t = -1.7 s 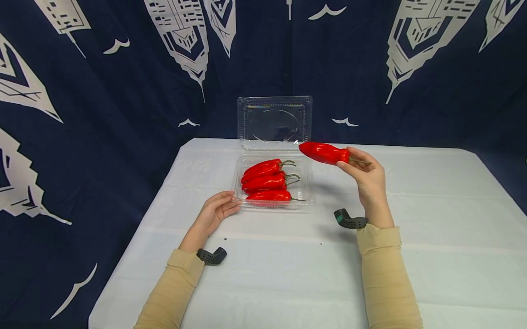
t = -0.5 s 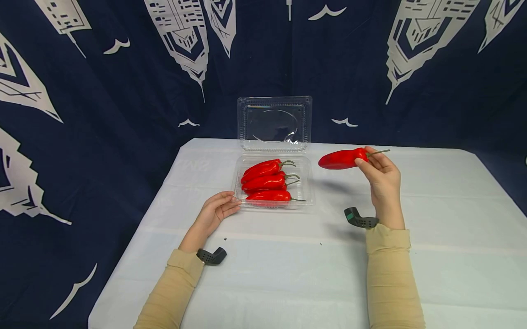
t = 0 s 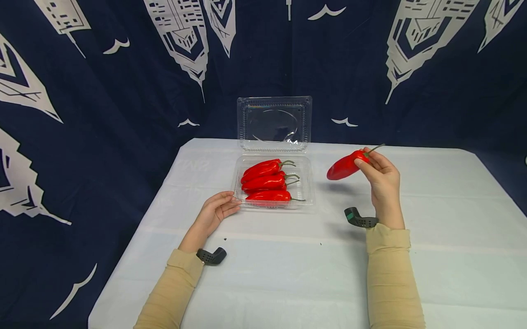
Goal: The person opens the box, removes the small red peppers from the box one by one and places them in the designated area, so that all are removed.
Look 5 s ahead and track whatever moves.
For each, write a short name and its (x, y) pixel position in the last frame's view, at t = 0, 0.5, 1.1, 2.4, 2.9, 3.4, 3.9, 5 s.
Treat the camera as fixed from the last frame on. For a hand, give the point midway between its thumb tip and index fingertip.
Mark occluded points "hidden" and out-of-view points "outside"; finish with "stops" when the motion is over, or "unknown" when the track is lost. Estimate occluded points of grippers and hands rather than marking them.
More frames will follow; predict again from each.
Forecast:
red pepper: (347, 165) (348, 172) (342, 178) (340, 180) (337, 182) (334, 184) stops
right hand: (366, 153) (362, 157) (352, 161) (349, 167) (348, 169) (344, 174) (343, 175) (350, 171)

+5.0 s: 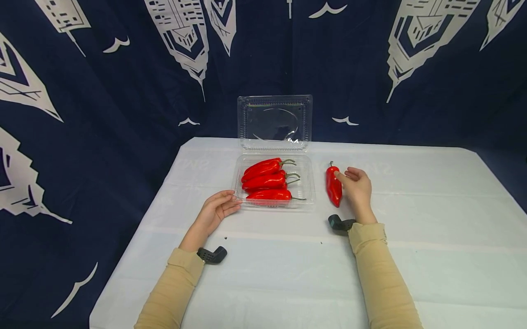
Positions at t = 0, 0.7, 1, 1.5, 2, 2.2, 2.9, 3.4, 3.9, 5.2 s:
right hand: (350, 170) (344, 160) (334, 161) (314, 167) (302, 172) (300, 173) (295, 177) (291, 181) (288, 183) (283, 187)

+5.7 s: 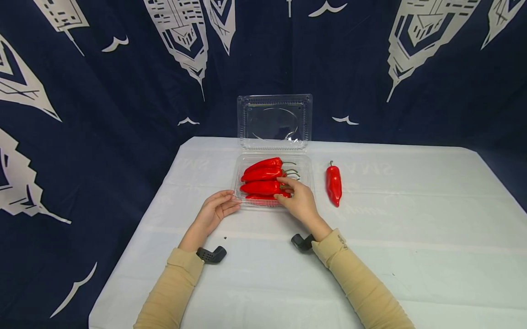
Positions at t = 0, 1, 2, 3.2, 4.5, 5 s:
red pepper: (263, 187) (263, 187) (266, 182) (288, 171) (317, 158) (329, 159)
right hand: (282, 187) (282, 188) (285, 181) (305, 163) (337, 152) (349, 149)

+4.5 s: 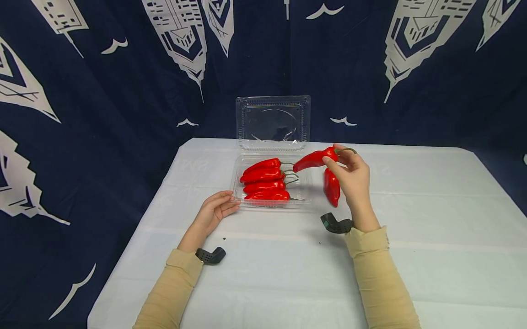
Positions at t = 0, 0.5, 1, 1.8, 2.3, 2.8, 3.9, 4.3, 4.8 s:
red pepper: (315, 159) (327, 159) (340, 162) (355, 164) (355, 168) (354, 172) (353, 175) (353, 178) (351, 181)
right hand: (335, 153) (346, 149) (357, 148) (371, 148) (368, 151) (366, 157) (363, 160) (364, 162) (367, 164)

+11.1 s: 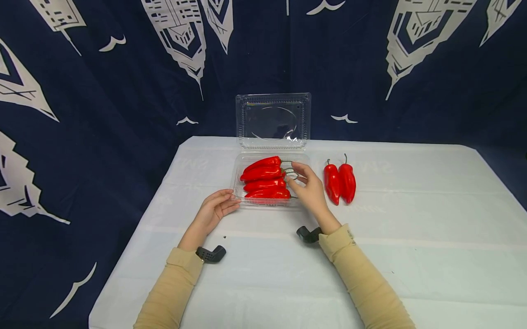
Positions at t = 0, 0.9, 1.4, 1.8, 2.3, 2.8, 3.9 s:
right hand: (296, 171) (289, 173) (288, 169) (288, 165) (287, 167) (283, 172) (279, 178)

